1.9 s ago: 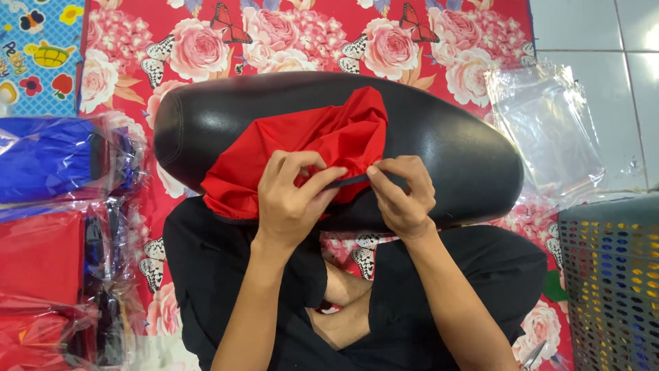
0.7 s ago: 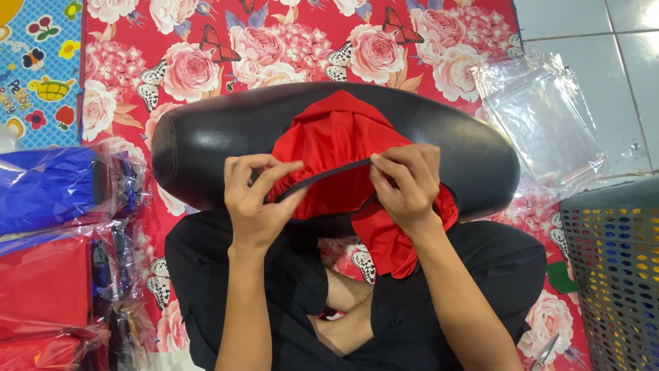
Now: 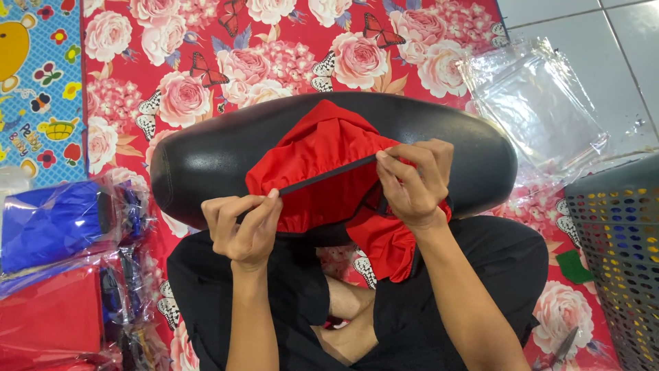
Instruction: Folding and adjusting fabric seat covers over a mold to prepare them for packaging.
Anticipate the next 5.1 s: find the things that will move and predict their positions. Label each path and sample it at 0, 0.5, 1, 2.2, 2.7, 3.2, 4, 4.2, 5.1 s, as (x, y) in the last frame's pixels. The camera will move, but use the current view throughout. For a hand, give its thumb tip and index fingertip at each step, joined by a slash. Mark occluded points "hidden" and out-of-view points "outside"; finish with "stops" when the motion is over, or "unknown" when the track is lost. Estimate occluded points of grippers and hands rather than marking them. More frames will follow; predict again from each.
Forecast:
red fabric seat cover with black elastic trim: (335, 177) (331, 177) (327, 182) (329, 177) (321, 172) (316, 178) (310, 172) (306, 171) (319, 169)
left hand: (271, 180)/(276, 195) (283, 178)/(282, 182) (277, 177)/(285, 188) (290, 192)/(299, 187) (308, 182)/(309, 191) (267, 174)/(267, 184) (286, 177)/(286, 192) (317, 179)/(313, 189) (307, 177)/(305, 183)
right hand: (377, 146)/(378, 157) (362, 149)/(358, 149) (350, 155)/(355, 177) (365, 154)/(361, 159) (334, 183)/(337, 182) (355, 160)/(348, 168) (398, 126)/(393, 137) (376, 145)/(365, 145) (337, 177)/(335, 160)

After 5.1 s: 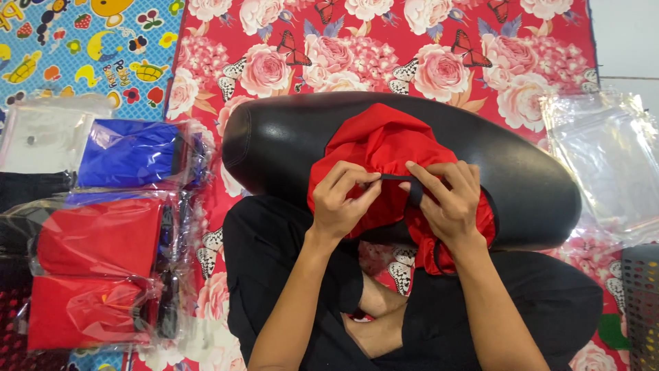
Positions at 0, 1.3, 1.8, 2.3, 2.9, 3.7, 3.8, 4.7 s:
red fabric seat cover with black elastic trim: (391, 167) (385, 172) (387, 177) (390, 181) (387, 175) (391, 164) stops
left hand: (378, 172)/(377, 177) (363, 169)/(362, 181) (379, 183)/(381, 183) (369, 171)/(371, 181) (405, 201)/(398, 181) (370, 169)/(373, 184) (373, 169)/(375, 186) (382, 174)/(387, 177)
right hand: (405, 180)/(408, 163) (464, 169)/(458, 168) (434, 176)/(440, 201) (440, 169)/(439, 202) (440, 173)/(434, 177) (515, 152)/(508, 164) (518, 156)/(516, 161) (460, 166)/(449, 168)

